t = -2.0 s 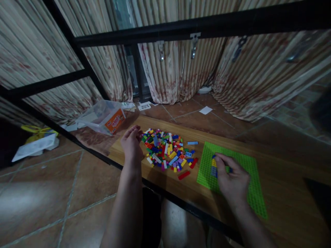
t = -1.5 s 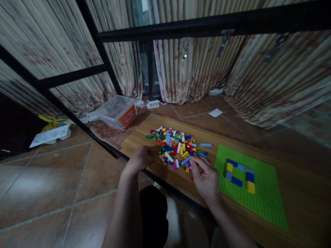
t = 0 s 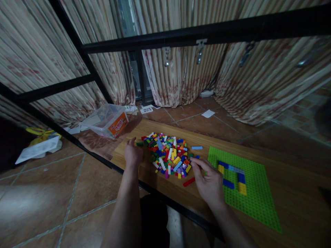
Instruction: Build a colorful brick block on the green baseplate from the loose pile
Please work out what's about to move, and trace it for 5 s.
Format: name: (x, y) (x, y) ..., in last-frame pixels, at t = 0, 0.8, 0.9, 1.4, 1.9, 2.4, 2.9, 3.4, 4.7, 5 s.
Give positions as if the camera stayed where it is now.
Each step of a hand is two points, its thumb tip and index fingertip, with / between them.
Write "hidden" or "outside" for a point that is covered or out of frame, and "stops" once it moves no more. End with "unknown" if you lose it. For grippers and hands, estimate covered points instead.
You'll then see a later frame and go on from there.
dark green brick: (139, 144) (217, 171) (228, 175) (243, 186) (237, 185) (238, 184) (239, 183) (238, 183) (241, 180) (241, 180)
left hand: (139, 149)/(138, 139) (218, 168)/(217, 169) (228, 175)/(226, 175) (223, 172)/(224, 170) (225, 175)/(224, 172) (233, 181)/(222, 168) (233, 181)/(223, 169) (235, 181)/(223, 168) (237, 191)/(241, 180) (249, 202)/(242, 181)
right hand: (194, 164)/(189, 161) (215, 176)/(214, 165) (224, 180)/(222, 169) (242, 191)/(240, 180) (237, 189)/(235, 179) (239, 189)/(235, 178) (238, 191)/(237, 177) (238, 187)/(235, 179) (261, 183)/(249, 177) (258, 182)/(246, 177)

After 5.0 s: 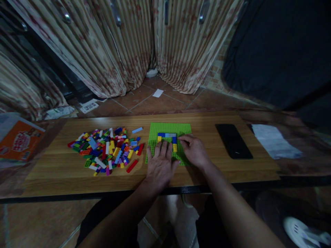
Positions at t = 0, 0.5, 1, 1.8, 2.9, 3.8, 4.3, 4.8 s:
green baseplate with brick structure: (170, 143) (171, 143) (171, 143) (179, 146) (170, 145) stops
yellow brick: hidden hidden hidden hidden hidden (108, 151) (135, 143) (164, 136)
left hand: (178, 159)/(173, 145) (176, 156)/(174, 146) (161, 145)/(159, 134) (186, 175)/(182, 154) (83, 142)/(86, 135) (114, 151)/(117, 150) (136, 145)/(136, 143) (158, 141)/(159, 136)
right hand: (182, 140)/(175, 140) (181, 141)/(175, 140) (190, 137)/(186, 135) (175, 133)/(173, 129) (155, 137)/(155, 135) (149, 140)/(145, 140) (138, 147)/(135, 145) (167, 139)/(166, 137)

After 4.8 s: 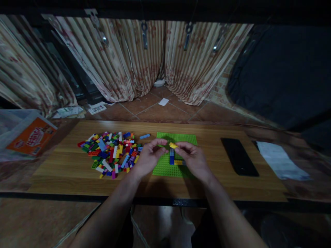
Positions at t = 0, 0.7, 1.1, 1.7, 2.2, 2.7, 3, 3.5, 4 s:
yellow brick: (173, 145) (177, 151) (176, 152) (176, 152) (176, 152) (176, 152) (176, 152) hidden hidden
left hand: (167, 149)/(167, 145) (167, 153)/(171, 150) (168, 154)/(173, 149) (178, 164)/(176, 150) (174, 163)/(175, 150) (179, 164)/(175, 150) (174, 160)/(173, 150) (172, 162)/(174, 154) (171, 163)/(174, 153)
right hand: (175, 149)/(174, 146) (177, 154)/(177, 153) (183, 151)/(178, 150) (188, 149)/(184, 148) (183, 157)/(176, 158) (194, 149)/(188, 147) (192, 149)/(189, 148) (179, 153)/(177, 158) (179, 153)/(176, 158)

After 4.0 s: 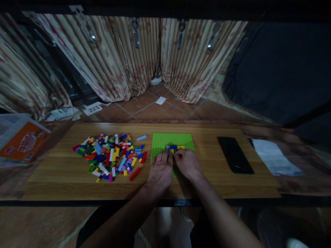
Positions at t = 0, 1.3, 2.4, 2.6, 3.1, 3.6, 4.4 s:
left hand: (168, 164)/(171, 154) (178, 164)/(172, 150) (180, 169)/(176, 151) (184, 175)/(181, 156) (185, 180)/(183, 159) stops
right hand: (176, 154)/(173, 159) (182, 147)/(186, 152) (190, 143)/(186, 143) (186, 142)/(182, 142) (174, 143)/(172, 144) (171, 145)/(171, 145) (172, 142)/(172, 143)

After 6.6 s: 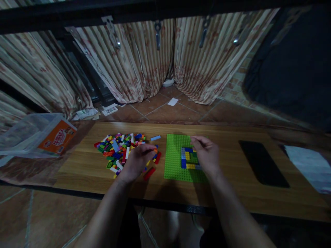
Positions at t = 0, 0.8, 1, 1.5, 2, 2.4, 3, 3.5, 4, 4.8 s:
small orange brick: (156, 147) (199, 145) (194, 151) (192, 153) (194, 154) (192, 154) hidden hidden hidden hidden
left hand: (157, 152)/(157, 150) (180, 155)/(182, 154) (180, 156)/(183, 156) (181, 157)/(183, 157) (180, 158)/(183, 156) (181, 158)/(184, 155) (181, 159)/(184, 156) (182, 161)/(184, 155) (189, 164)/(192, 155) (189, 164)/(192, 155)
right hand: (191, 139)/(189, 139) (197, 148)/(196, 146) (193, 154)/(191, 152) (191, 155)/(190, 154) (193, 152)/(193, 150) (191, 149)/(192, 147) (191, 149)/(192, 147) (192, 148)/(191, 147) (195, 152)/(192, 147) (195, 152)/(192, 146)

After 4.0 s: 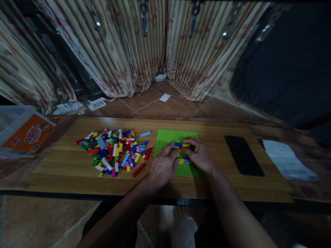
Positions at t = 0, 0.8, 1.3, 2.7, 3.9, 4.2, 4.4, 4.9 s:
right hand: (184, 148)/(181, 143) (184, 148)/(181, 142) (185, 148)/(182, 140) (184, 145)/(183, 138) (176, 139)/(172, 138) stops

